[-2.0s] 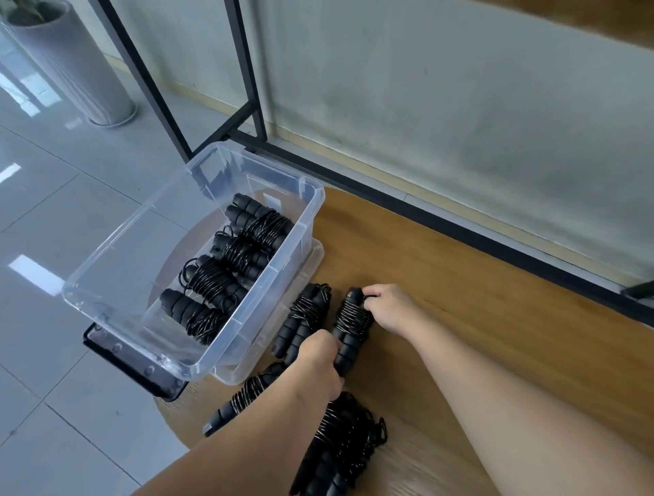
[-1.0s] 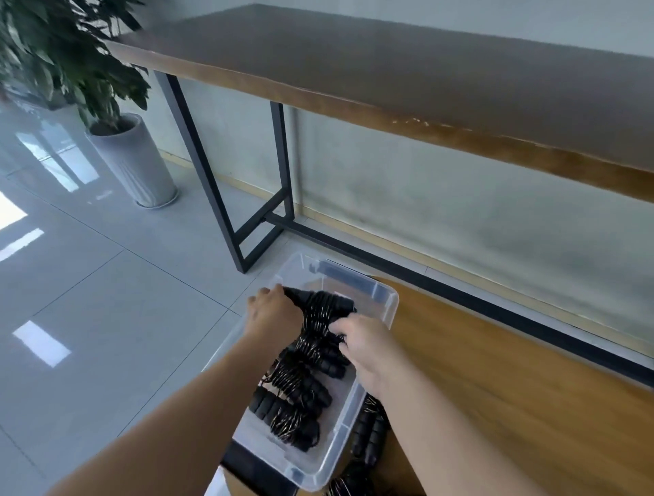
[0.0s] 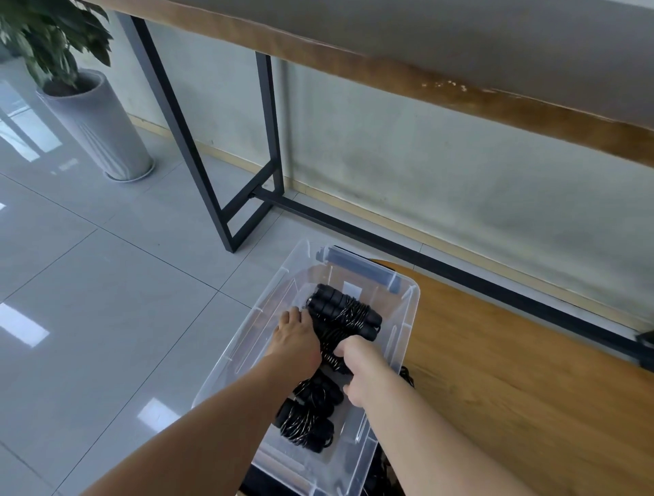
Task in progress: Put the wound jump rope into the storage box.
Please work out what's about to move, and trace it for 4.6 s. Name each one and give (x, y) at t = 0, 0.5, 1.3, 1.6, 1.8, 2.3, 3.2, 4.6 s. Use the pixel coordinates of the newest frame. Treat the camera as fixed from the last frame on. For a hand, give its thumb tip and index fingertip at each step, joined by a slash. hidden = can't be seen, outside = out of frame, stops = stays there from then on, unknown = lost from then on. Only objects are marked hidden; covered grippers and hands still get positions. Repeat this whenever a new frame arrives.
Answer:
black wound jump rope: (396, 418) (396, 418) (396, 418) (401, 408) (399, 414) (398, 406) (415, 336) (308, 382)
left hand: (305, 347)/(306, 313) (303, 341)/(312, 311) (444, 430)/(438, 412) (400, 432)/(395, 430) (392, 434)/(401, 436) (390, 418)/(389, 412) (374, 323)/(353, 276) (277, 375)/(289, 357)
right hand: (333, 357)/(337, 356) (343, 340)/(351, 331) (468, 375)/(456, 362) (426, 382)/(415, 361) (411, 379)/(398, 353) (414, 380)/(402, 372) (461, 379)/(449, 345) (323, 392)/(316, 390)

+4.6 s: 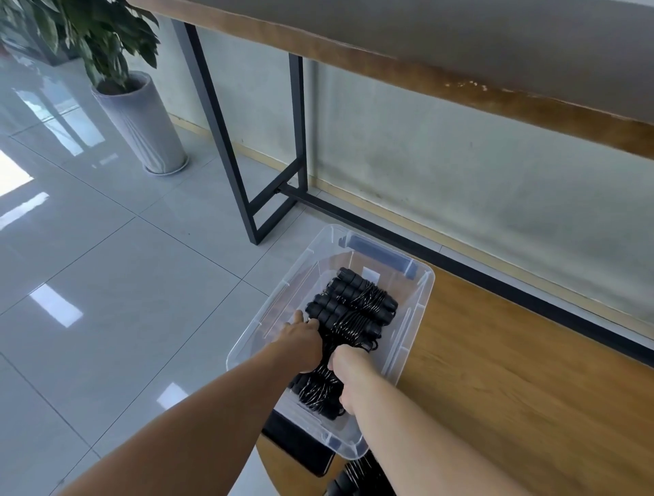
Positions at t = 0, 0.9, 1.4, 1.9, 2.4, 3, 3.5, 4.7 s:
black wound jump rope: outside outside outside outside (492, 451) (338, 340) (313, 380) (315, 373)
left hand: (300, 343)/(310, 331) (448, 373)/(460, 376) (425, 477)/(424, 473) outside (501, 453)/(441, 426) (299, 318)/(299, 308) (280, 362)/(285, 371) (279, 352)/(281, 357)
right hand: (341, 359)/(335, 358) (471, 368)/(462, 345) (464, 445)/(454, 431) (465, 475)/(457, 475) (508, 423)/(497, 415) (353, 372)/(380, 339) (335, 398)/(333, 398) (352, 382)/(347, 380)

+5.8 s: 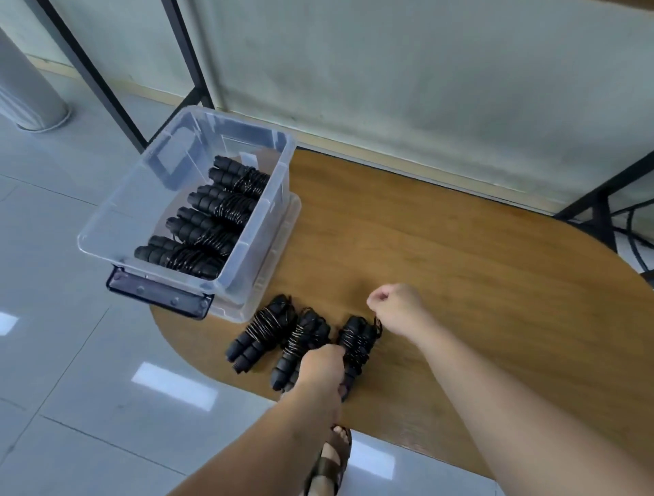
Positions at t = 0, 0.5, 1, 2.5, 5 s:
black wound jump rope: (355, 350) (351, 354) (385, 319) (243, 164) (242, 159)
black wound jump rope: (299, 348) (299, 348) (299, 348) hidden (323, 344)
right hand: (372, 298)/(365, 306) (359, 313)/(357, 312) (409, 285)/(404, 285) (246, 159)/(270, 167) (338, 309)/(344, 304)

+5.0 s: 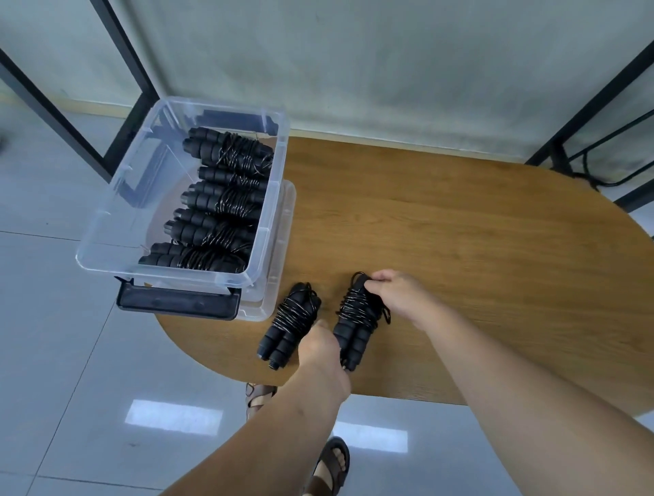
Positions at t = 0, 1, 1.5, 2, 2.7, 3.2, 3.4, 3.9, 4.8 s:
black wound jump rope: (357, 319) (206, 138) (213, 160) (219, 177) stops
black wound jump rope: (290, 324) (290, 324) (290, 324) (290, 324) (290, 324) (290, 324) (290, 324) (293, 314) (327, 285)
left hand: (325, 324)/(328, 325) (154, 138)/(169, 151) unknown
right hand: (366, 281)/(367, 276) (234, 152)/(249, 153) unknown

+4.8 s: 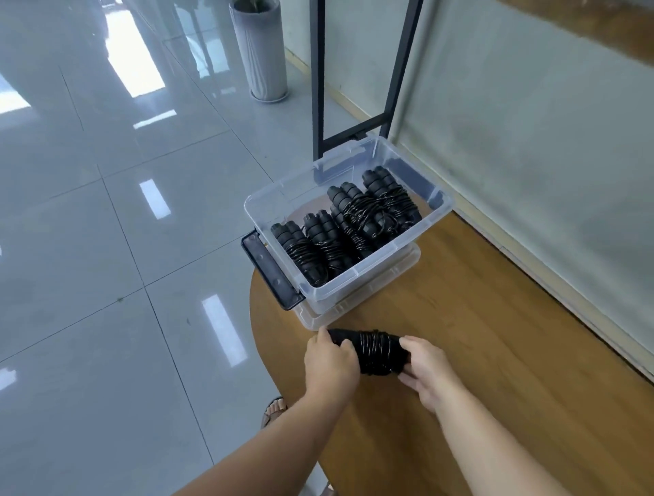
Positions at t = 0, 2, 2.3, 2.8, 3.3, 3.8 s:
black wound jump rope: (370, 352) (326, 236) (324, 227) (328, 231) stops
clear plastic storage box: (345, 225) (345, 225) (345, 225) (345, 225) (350, 231) (363, 237)
left hand: (342, 340)/(344, 338) (299, 210)/(310, 211) (326, 185)/(329, 196) (332, 173)/(330, 184) (280, 219)/(255, 201) (272, 237)/(275, 233)
right hand: (401, 342)/(399, 337) (339, 225)/(354, 238) (334, 220)/(359, 232) (397, 153)/(392, 154) (402, 158)/(414, 150) (434, 171)/(436, 176)

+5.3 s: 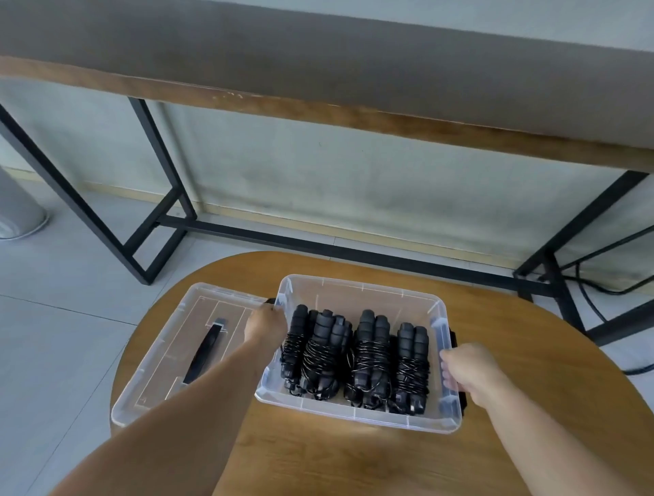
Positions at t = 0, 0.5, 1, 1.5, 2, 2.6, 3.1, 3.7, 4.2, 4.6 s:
clear plastic lid with black handle: (202, 354) (202, 354) (202, 354) (202, 355) (194, 352) (224, 263) (363, 312) (359, 345) stops
left hand: (269, 312)/(277, 322) (278, 307)/(279, 317) (176, 351)/(181, 351) (132, 413)/(125, 445) (125, 406)/(122, 422) (120, 279)/(114, 267) (269, 278)/(274, 267) (268, 308)/(272, 299) (275, 306)/(259, 304) (283, 302)/(262, 328)
right hand: (444, 358)/(443, 371) (445, 357)/(447, 374) (267, 262)/(265, 256) (222, 296)/(227, 286) (225, 292)/(231, 280) (293, 225)/(301, 230) (447, 319)/(447, 321) (450, 353)/(439, 354) (436, 351)/(466, 339) (433, 349)/(439, 357)

